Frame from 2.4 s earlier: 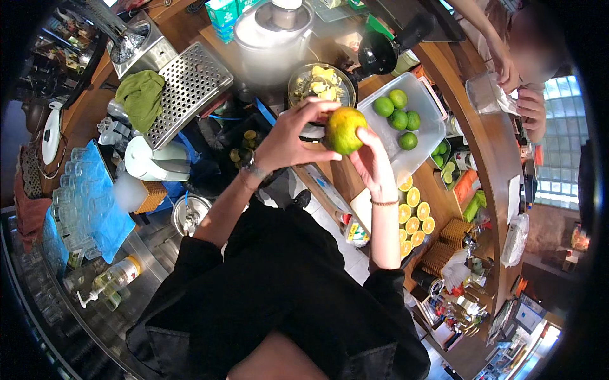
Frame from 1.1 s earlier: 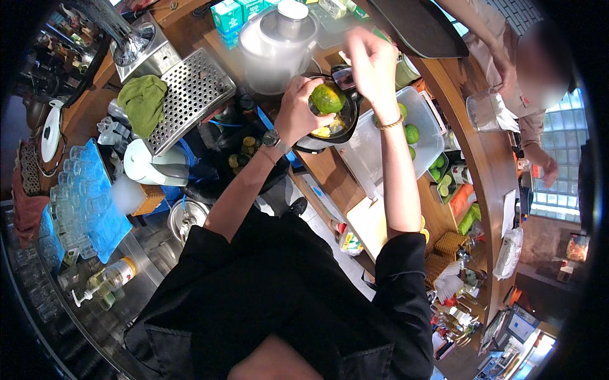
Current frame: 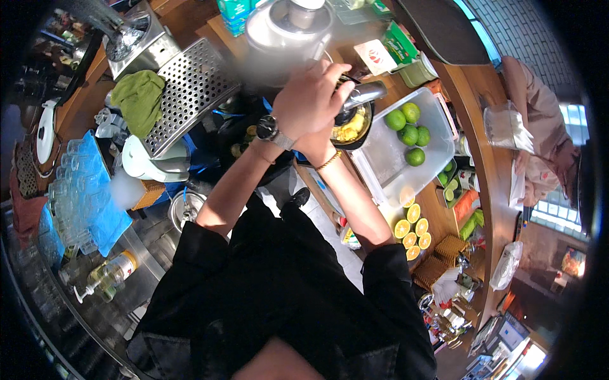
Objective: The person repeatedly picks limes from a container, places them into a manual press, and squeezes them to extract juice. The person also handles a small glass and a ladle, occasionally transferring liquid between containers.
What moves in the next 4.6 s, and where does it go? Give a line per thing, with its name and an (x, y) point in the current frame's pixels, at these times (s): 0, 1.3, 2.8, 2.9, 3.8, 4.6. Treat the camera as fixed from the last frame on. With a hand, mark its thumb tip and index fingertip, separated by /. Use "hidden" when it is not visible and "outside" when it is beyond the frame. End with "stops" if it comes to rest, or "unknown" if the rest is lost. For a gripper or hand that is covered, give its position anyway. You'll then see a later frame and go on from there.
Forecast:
yellow-green citrus half: hidden hidden (281, 93) (249, 119) hidden hidden
green citrus half: hidden hidden hidden hidden (387, 215) (344, 101)
citrus press lever with black cup: (354, 96) (352, 96) (424, 74) stops
left hand: (347, 89)/(345, 71) (341, 94)/(342, 73) (266, 96)/(276, 77) (254, 131)/(244, 106) (319, 216)/(328, 175) (345, 115)/(347, 81)
right hand: (277, 119)/(283, 92) (274, 128)/(277, 111) (476, 103)/(478, 93) (466, 147)/(469, 139) (387, 218)/(403, 197) (474, 64)/(487, 66)

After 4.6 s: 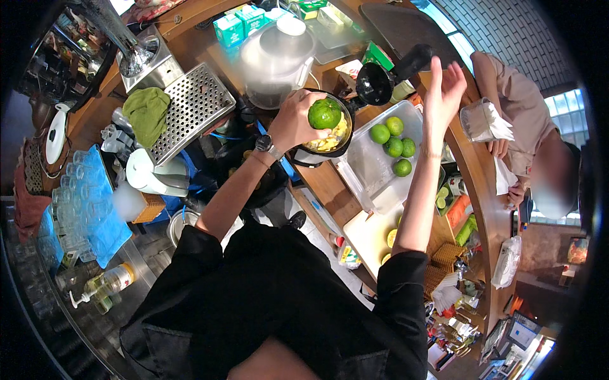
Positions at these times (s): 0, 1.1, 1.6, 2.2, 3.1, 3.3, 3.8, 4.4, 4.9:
green citrus half: (324, 114) hidden hidden hidden hidden hidden hidden (377, 84) (295, 85)
citrus press lever with black cup: (390, 76) (332, 106) (327, 111) (325, 114) (324, 116) (326, 111) (365, 77) (396, 73) (388, 74)
left hand: (327, 128)/(325, 96) (323, 92)/(318, 77) (310, 98)/(310, 85) (302, 102)/(305, 88) (298, 105)/(302, 92) (301, 94)/(305, 84) (325, 126)/(319, 96) (370, 76)/(364, 66) (278, 87)/(271, 80)
right hand: (435, 63)/(451, 64) (266, 131)/(271, 110) (257, 139)/(261, 118) (257, 145)/(259, 123) (259, 146)/(261, 128) (262, 139)/(267, 123) (382, 31)/(371, 48) (426, 33)/(407, 39) (433, 52)/(434, 58)

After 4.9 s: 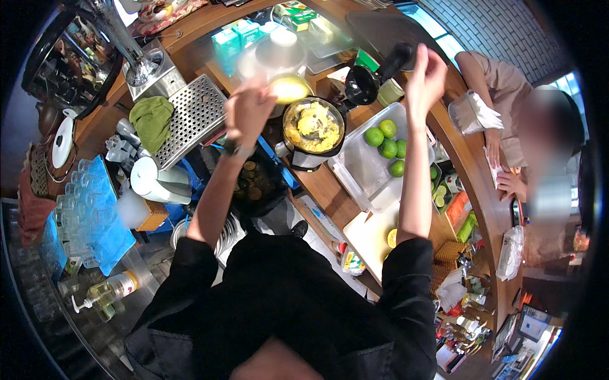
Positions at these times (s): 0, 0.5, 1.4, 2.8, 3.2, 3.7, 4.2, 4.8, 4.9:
clump of yellow pulp: (311, 120) (307, 121) (227, 171) hidden hidden hidden hidden hidden hidden
clump of yellow pulp: hidden hidden hidden (330, 136) (331, 134) (330, 136) (330, 135) (328, 110) (317, 110)
left hand: (273, 92)/(267, 86) (232, 196)/(220, 190) (231, 270)/(231, 274) (224, 265)/(221, 265) (224, 259)/(221, 260) (227, 268)/(223, 268) stops
right hand: (416, 49)/(418, 55) (307, 127)/(313, 106) (243, 151)/(240, 143) (315, 148)/(331, 128) (324, 147)/(335, 132) (327, 146)/(335, 132) (332, 144)/(340, 131) (331, 118)/(331, 105) (317, 119)/(314, 106)

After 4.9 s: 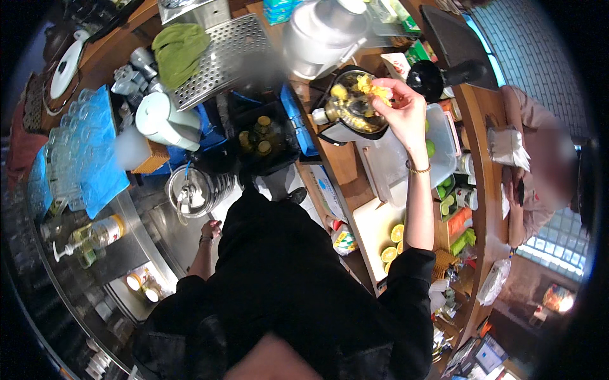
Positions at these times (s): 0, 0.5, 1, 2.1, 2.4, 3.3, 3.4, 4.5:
clump of yellow pulp: (374, 89) (257, 124) hidden hidden hidden hidden hidden hidden
right hand: (371, 99)/(372, 85) (267, 122)/(267, 112) (354, 73)/(363, 87) (372, 125)/(374, 116) (378, 118)/(374, 111) (358, 88)/(359, 82) (362, 86)/(362, 82) (349, 69)/(350, 62)

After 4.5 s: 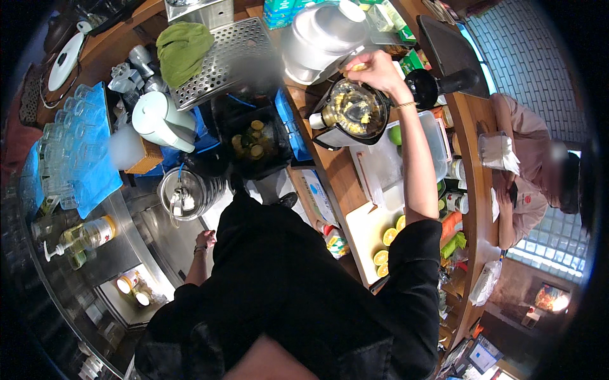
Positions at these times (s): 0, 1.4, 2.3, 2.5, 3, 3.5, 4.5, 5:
left hand: (213, 230)/(214, 228) (209, 223)/(208, 221) stops
right hand: (346, 75)/(347, 69) (368, 123)/(370, 121) (361, 129)/(360, 125) (357, 128)/(358, 127) (357, 130)/(356, 132) (358, 122)/(357, 125) (333, 108)/(338, 121) (334, 101)/(333, 117)

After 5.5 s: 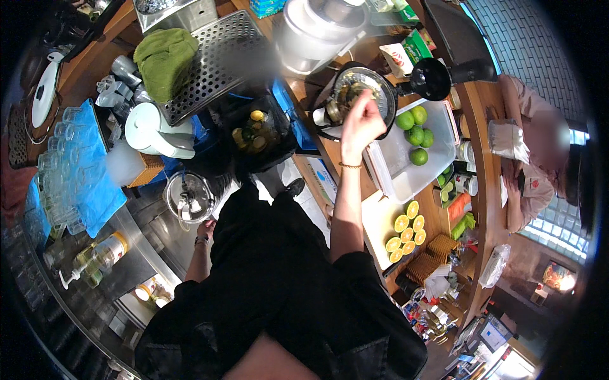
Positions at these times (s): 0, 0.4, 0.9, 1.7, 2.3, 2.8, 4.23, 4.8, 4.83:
left hand: (214, 219)/(212, 219) (201, 224)/(200, 223) (201, 204)/(202, 204) (274, 278)/(276, 280) (263, 353)/(264, 356) (262, 354)/(263, 355) (230, 321)/(223, 319) (228, 253)/(215, 246) (227, 249)/(213, 241)
right hand: (367, 91)/(355, 106) (254, 110)/(260, 115) (384, 113)/(373, 120) (257, 139)/(254, 149) (196, 341)/(198, 336) (210, 348)/(210, 348) (180, 312)/(167, 308) (162, 59)/(172, 44) (160, 59)/(171, 46)

